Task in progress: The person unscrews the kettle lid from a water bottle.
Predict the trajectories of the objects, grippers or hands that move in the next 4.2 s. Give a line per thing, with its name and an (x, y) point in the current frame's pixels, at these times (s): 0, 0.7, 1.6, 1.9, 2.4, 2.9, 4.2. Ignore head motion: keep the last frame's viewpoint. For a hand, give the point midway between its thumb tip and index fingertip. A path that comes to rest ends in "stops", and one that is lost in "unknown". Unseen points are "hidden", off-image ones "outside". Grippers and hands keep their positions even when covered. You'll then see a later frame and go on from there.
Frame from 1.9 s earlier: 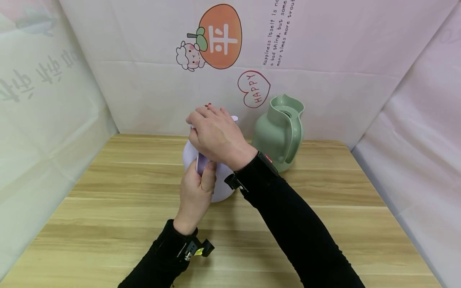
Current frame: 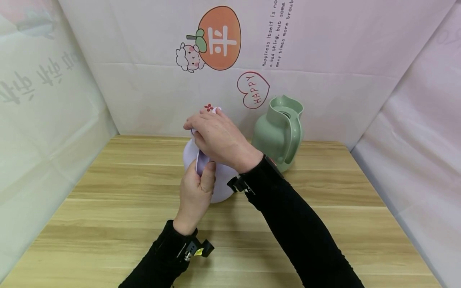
right hand: (196, 130) (200, 134) (193, 120) (199, 126) (202, 128) (200, 125) (195, 125)

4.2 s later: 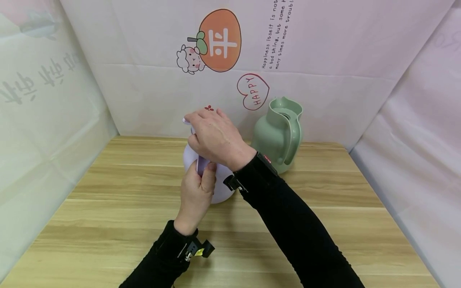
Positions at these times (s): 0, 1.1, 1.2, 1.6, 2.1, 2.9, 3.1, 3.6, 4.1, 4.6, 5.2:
right hand: (196, 126) (191, 125) (190, 125) (189, 126) (188, 128) (188, 135) (189, 137) (194, 139) (199, 137) (200, 133) (201, 133)

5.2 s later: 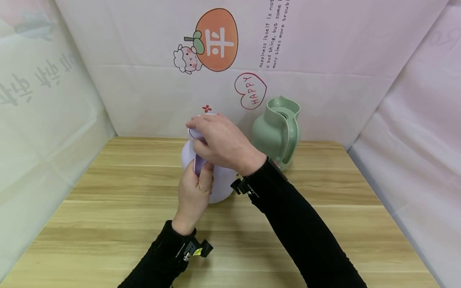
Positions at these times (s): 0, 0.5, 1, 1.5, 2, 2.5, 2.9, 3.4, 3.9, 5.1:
purple kettle: (211, 164) (210, 164) (210, 164) (210, 164) (210, 162) (210, 160) (210, 160) (210, 160) (209, 159) (204, 157)
purple and white kettle lid: (205, 127) (205, 128) (205, 128) (204, 127) (205, 122) (211, 111) (221, 108) (236, 111) (245, 130) (247, 151)
left hand: (215, 169) (215, 168) (215, 168) (216, 168) (216, 168) (216, 168) (216, 168) (216, 168) (214, 168) (204, 163)
right hand: (198, 133) (201, 129) (200, 123) (200, 122) (200, 116) (206, 104) (221, 96) (244, 97) (259, 117) (261, 141)

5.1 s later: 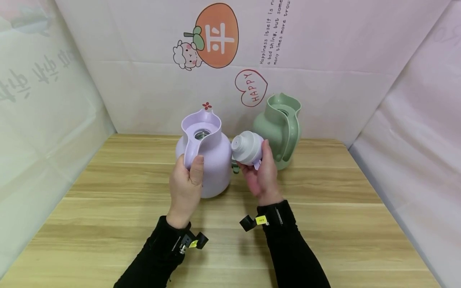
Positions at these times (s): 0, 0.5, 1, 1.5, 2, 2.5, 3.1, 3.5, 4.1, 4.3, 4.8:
purple kettle: (205, 155) (198, 153) (193, 150) (185, 146) (177, 140) (171, 136) (167, 131) stops
purple and white kettle lid: (248, 149) (243, 151) (239, 153) (235, 155) (233, 156) (232, 157) (236, 153) (234, 154) (214, 159) (210, 158) (207, 158)
left hand: (204, 161) (197, 156) (189, 153) (180, 145) (170, 136) (164, 130) (161, 125) stops
right hand: (262, 139) (257, 142) (253, 143) (249, 145) (245, 146) (244, 148) (249, 147) (248, 148) (227, 154) (223, 154) (219, 155)

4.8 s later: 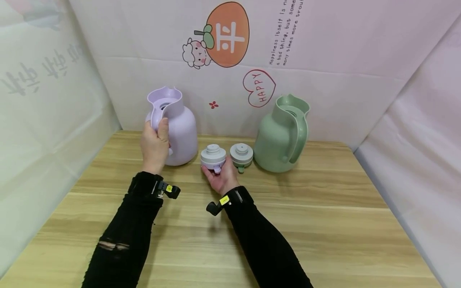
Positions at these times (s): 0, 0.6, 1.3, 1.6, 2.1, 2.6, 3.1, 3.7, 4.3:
right hand: (225, 155) (222, 152) (220, 153) (220, 154) (216, 158) stops

